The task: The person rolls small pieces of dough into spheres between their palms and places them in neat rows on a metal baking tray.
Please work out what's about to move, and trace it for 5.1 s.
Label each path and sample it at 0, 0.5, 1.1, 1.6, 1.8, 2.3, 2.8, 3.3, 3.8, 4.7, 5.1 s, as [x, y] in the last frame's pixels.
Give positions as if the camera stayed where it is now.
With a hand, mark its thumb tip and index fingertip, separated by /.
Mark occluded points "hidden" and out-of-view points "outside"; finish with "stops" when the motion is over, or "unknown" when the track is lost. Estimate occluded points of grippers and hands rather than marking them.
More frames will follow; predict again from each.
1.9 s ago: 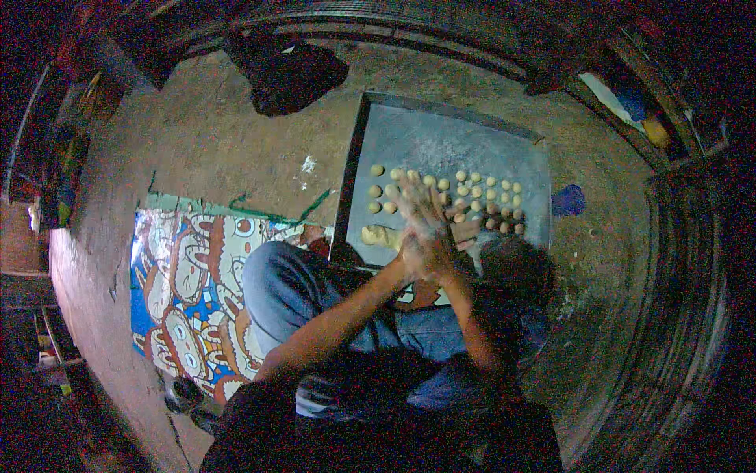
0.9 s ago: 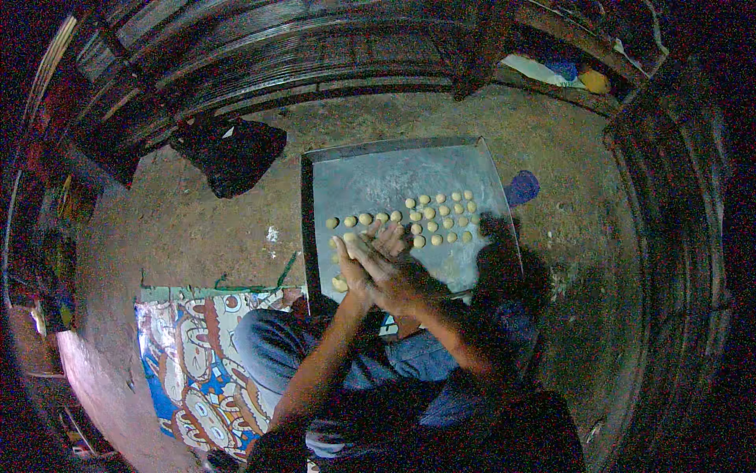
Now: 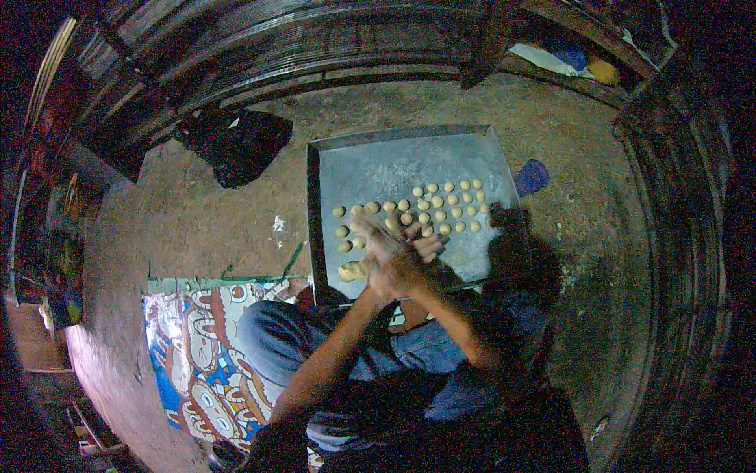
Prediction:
small pale dough ball: hidden hidden hidden hidden hidden hidden hidden [396, 250] [414, 228] [404, 185] [399, 189]
left hand: [361, 231]/[391, 203] [343, 226]/[393, 210] [351, 226]/[405, 198] [341, 230]/[376, 202] [364, 226]/[383, 206] [352, 223]/[385, 199] [350, 237]/[375, 209] [343, 226]/[402, 210] [364, 216]/[396, 210] [456, 258]/[457, 250] [457, 259]/[456, 251]
right hand: [369, 251]/[364, 213] [371, 252]/[368, 214] [356, 257]/[352, 211] [380, 247]/[390, 197] [381, 244]/[386, 195] [376, 251]/[380, 208] [370, 262]/[362, 218] [391, 233]/[393, 199] [421, 218]/[410, 214] [410, 182]/[413, 178] [405, 185]/[411, 180]

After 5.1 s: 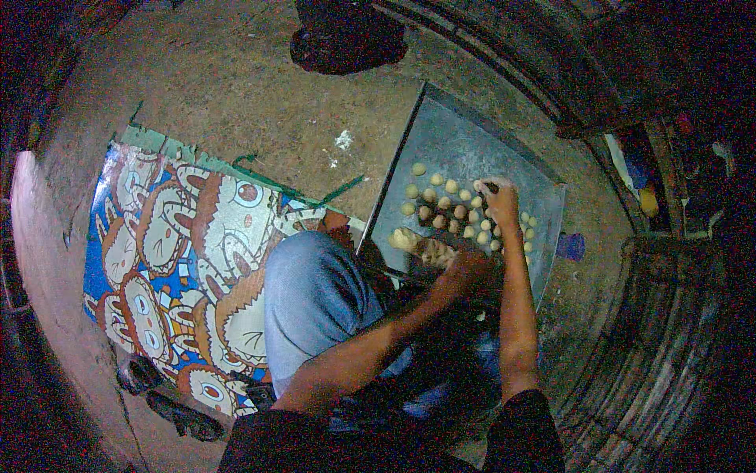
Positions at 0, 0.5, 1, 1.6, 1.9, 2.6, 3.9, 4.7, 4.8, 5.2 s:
small pale dough ball: hidden hidden hidden [439, 257] [464, 276] [476, 246] [484, 237] [489, 242] hidden hidden
left hand: [478, 272]/[480, 264] [452, 239]/[452, 234] [436, 252]/[439, 243] [420, 254]/[421, 242] [414, 254]/[423, 246] [432, 259]/[444, 242] [443, 249]/[440, 245] [459, 208]/[473, 221] [450, 202]/[475, 214] [452, 204]/[484, 213]
right hand: [479, 184]/[483, 182] [487, 253]/[490, 244] [435, 256]/[445, 248] [441, 265]/[441, 255] [468, 288]/[458, 277] [478, 246]/[473, 236] [489, 246]/[486, 229] [494, 229]/[478, 208] [468, 233]/[461, 206] [445, 239]/[460, 201]

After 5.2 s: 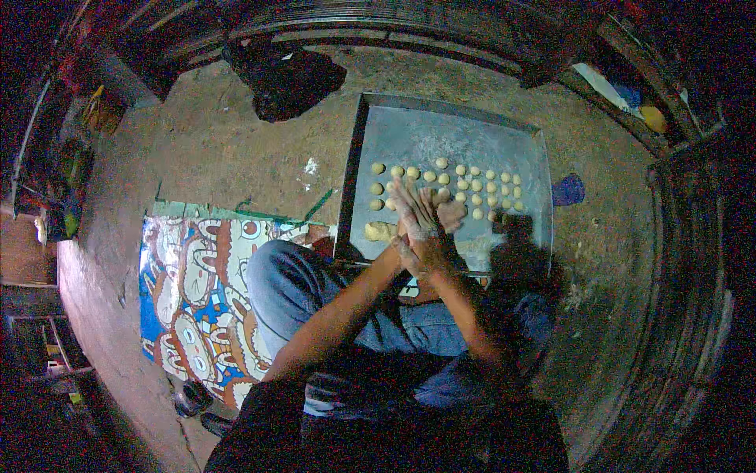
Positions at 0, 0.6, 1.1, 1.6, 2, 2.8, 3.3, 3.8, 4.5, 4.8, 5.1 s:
left hand: [419, 187]/[459, 187] [404, 188]/[442, 179] [406, 194]/[437, 180] [409, 186]/[458, 185] [405, 183]/[447, 175] [417, 189]/[454, 184] [419, 198]/[453, 190] [428, 187]/[467, 187] [417, 182]/[451, 174] [425, 189]/[459, 183] [426, 191]/[454, 178]
right hand: [407, 218]/[410, 180] [413, 217]/[427, 172] [406, 224]/[422, 175] [428, 205]/[442, 162] [426, 203]/[439, 167] [428, 208]/[439, 171] [414, 226]/[425, 182] [442, 203]/[451, 168] [428, 208]/[439, 168] [431, 219]/[444, 168] [428, 221]/[443, 172]

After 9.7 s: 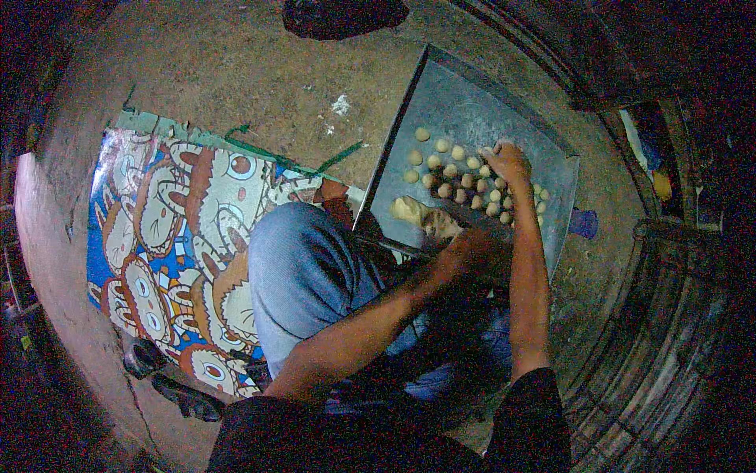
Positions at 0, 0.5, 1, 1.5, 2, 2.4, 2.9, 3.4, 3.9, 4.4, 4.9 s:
left hand: [483, 258]/[488, 244] [481, 258]/[485, 246] [479, 260]/[483, 248] [482, 259]/[485, 247] [483, 260]/[485, 249] [484, 262]/[486, 251] [483, 262]/[484, 251] [485, 263]/[485, 253] [472, 240]/[470, 231] [446, 238]/[447, 226] [444, 237]/[445, 222]
right hand: [481, 152]/[498, 157] [490, 152]/[502, 154] [475, 151]/[477, 138] [477, 148]/[476, 142] [489, 156]/[490, 149] [488, 153]/[491, 148] [488, 156]/[489, 147] [501, 151]/[504, 147] [519, 218]/[520, 210] [495, 199]/[497, 196] [478, 185]/[494, 164]

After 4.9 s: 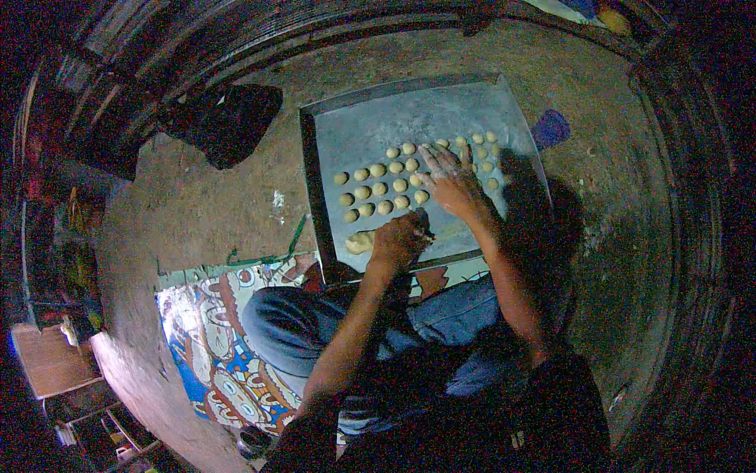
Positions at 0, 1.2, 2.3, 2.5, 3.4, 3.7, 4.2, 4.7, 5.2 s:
right hand: [424, 177]/[424, 149] [429, 168]/[429, 146] [448, 159]/[445, 142] unknown

